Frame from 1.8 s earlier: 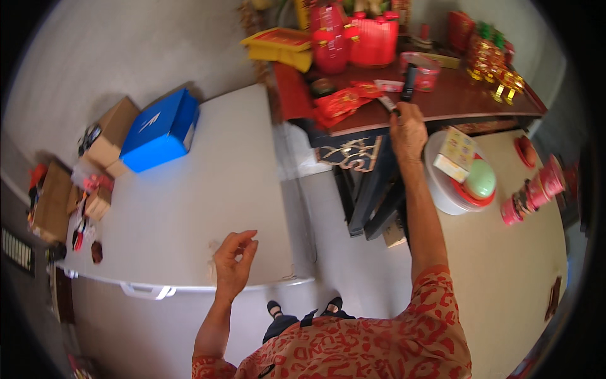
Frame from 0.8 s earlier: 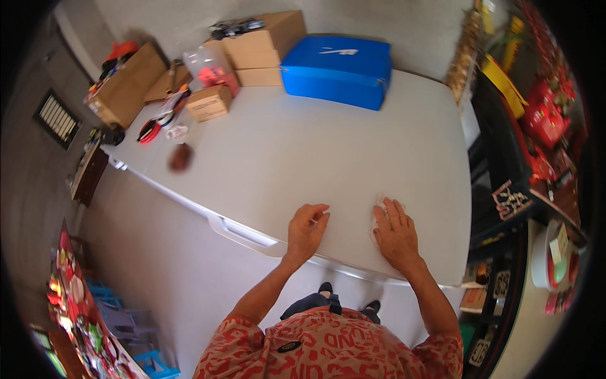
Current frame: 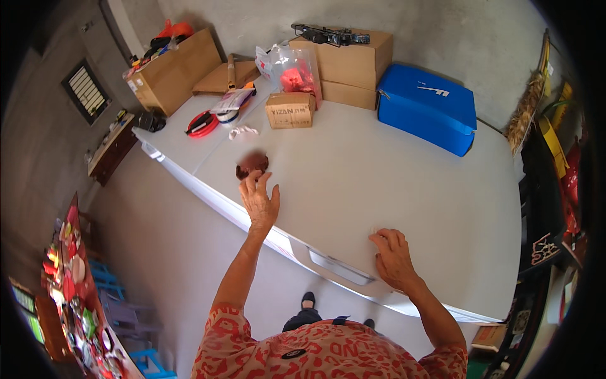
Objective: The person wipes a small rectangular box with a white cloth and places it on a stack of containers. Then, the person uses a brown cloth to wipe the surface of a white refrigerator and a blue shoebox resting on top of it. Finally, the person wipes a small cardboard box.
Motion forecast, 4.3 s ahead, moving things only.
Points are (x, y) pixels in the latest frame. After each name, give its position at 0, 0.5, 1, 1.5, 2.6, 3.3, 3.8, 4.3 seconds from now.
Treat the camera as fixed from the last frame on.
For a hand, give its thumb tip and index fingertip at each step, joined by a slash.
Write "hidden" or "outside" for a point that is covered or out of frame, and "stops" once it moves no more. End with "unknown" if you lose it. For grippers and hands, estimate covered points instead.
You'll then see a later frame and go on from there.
white cloth: (377, 238) hidden hidden hidden (278, 165) stops
brown cloth: (252, 165) (261, 158) (268, 172) (232, 152) (474, 264) (505, 245) (500, 294) (513, 221)
left hand: (276, 189)/(270, 174) (262, 159)/(262, 159) (271, 191)/(266, 182) (230, 160)/(222, 152) (443, 233)/(447, 223) (439, 247)/(449, 227) (439, 247)/(448, 227) (435, 255)/(446, 231)
right hand: (382, 256)/(373, 240) (322, 223)/(311, 203) (315, 202)/(308, 182) (268, 164)/(270, 134) (451, 270)/(459, 253) (493, 238)/(501, 226) (487, 292)/(497, 279) (505, 220)/(508, 208)

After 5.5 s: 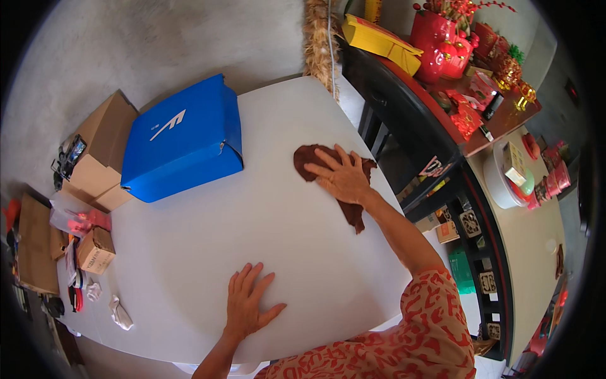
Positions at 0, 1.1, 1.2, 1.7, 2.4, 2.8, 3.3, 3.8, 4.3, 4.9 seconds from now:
brown cloth: (331, 173) (302, 197) (301, 187) (308, 106) (283, 160) (288, 265) (250, 211) (189, 231) (299, 192) (181, 279)
left hand: (282, 304)/(271, 278) (284, 305)/(273, 277) (284, 306)/(273, 277) (291, 313)/(277, 283) (282, 306)/(271, 277) (283, 302)/(255, 268) (284, 304)/(255, 267) (282, 303)/(244, 268) (255, 292)/(230, 270) (142, 314)/(131, 305)
right hand: (319, 181)/(309, 167) (298, 210)/(284, 202) (299, 200)/(284, 191) (292, 103)/(294, 94) (269, 171)/(258, 163) (284, 275)/(267, 271) (232, 222)/(222, 202) (180, 242)/(168, 230) (279, 194)/(277, 172) (172, 292)/(161, 272)

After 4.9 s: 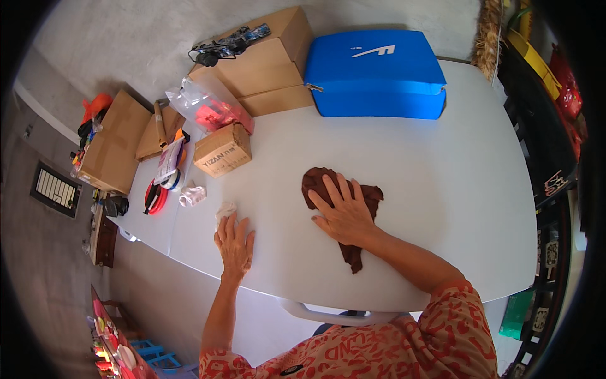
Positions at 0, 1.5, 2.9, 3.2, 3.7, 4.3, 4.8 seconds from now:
white cloth: (225, 215) (203, 215) stops
brown cloth: (339, 204) (274, 226) (305, 270) (389, 275) (504, 256) (503, 160) (463, 127)
left hand: (253, 234)/(245, 220) (253, 225)/(238, 207) (267, 265)/(260, 238) (268, 264)/(260, 238) (273, 268)/(256, 240) (279, 226)/(260, 209) (302, 92)/(289, 102)
right hand: (319, 216)/(317, 190) (256, 235)/(254, 215) (285, 283)/(282, 265) (364, 285)/(370, 266) (493, 251)/(501, 230) (494, 157)/(495, 139) (461, 108)/(459, 97)

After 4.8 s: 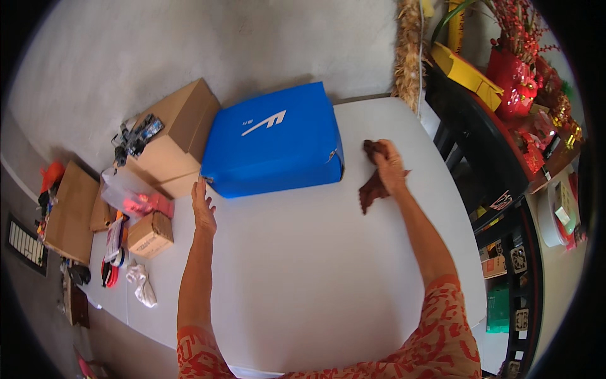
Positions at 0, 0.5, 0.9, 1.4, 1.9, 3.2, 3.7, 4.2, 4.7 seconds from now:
brown cloth: (379, 175) (348, 196) (359, 309) (354, 342) (378, 284) (381, 268) (355, 349) (351, 298) (358, 281)
blue shoebox: (273, 138) (276, 149) (282, 232) (303, 296) (302, 294) (297, 287) (296, 290) (295, 284) (292, 287)
left hand: (201, 180)/(200, 184) (221, 183)/(211, 188) (205, 282)/(204, 267) (317, 353)/(316, 320) (332, 359)/(342, 319) (333, 351)/(351, 317) (334, 348)/(349, 314) (331, 349)/(343, 313) (334, 347)/(349, 314)
right hand: (375, 155)/(372, 143) (348, 164)/(343, 152) (365, 295)/(369, 270) (344, 358)/(359, 342) (384, 271)/(388, 238) (390, 246)/(385, 218) (363, 350)/(363, 338) (353, 300)/(347, 288) (356, 300)/(354, 273)

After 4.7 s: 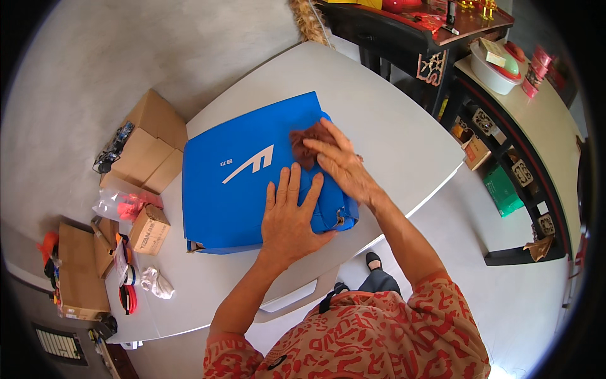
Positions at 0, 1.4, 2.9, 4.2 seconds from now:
brown cloth: (312, 147) (352, 212) (304, 143) (277, 157)
blue shoebox: (263, 175) (268, 181) (254, 180) (250, 183)
left hand: (335, 232)/(322, 180) (324, 226)/(315, 172) (347, 227)/(343, 203) (350, 226)/(339, 203)
right hand: (318, 161)/(308, 145) (353, 210)/(352, 182) (307, 160)/(297, 140) (286, 174)/(272, 154)

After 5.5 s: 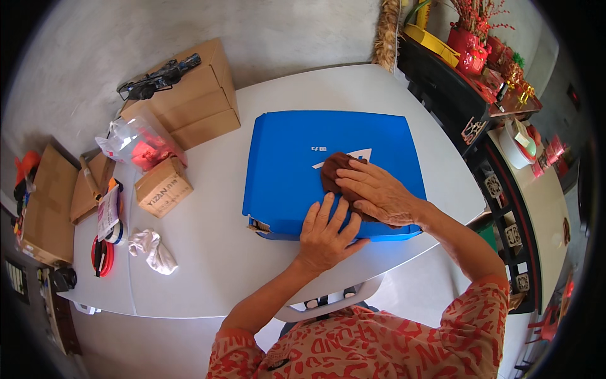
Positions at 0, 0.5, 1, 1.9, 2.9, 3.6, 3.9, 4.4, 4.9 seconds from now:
brown cloth: (345, 178) (341, 137) (369, 190) (362, 131) (381, 191) (379, 239) (395, 255) (413, 220) (355, 199)
blue shoebox: (331, 172) (333, 173) (333, 172) (338, 175) (340, 174) (341, 178) (347, 180) (349, 178) (339, 178)
left hand: (370, 241)/(358, 214) (370, 239)/(360, 216) (365, 240)/(357, 215) (363, 242)/(354, 217) (365, 239)/(354, 213) (360, 236)/(351, 210) (359, 236)/(354, 210) (318, 216)/(298, 185) (283, 199)/(267, 177)
right hand: (352, 204)/(340, 180) (333, 143)/(329, 122) (369, 207)/(365, 184) (355, 135)/(356, 118) (379, 207)/(378, 193) (385, 254)/(376, 240) (395, 269)/(396, 261) (415, 226)/(422, 206) (351, 206)/(345, 194)

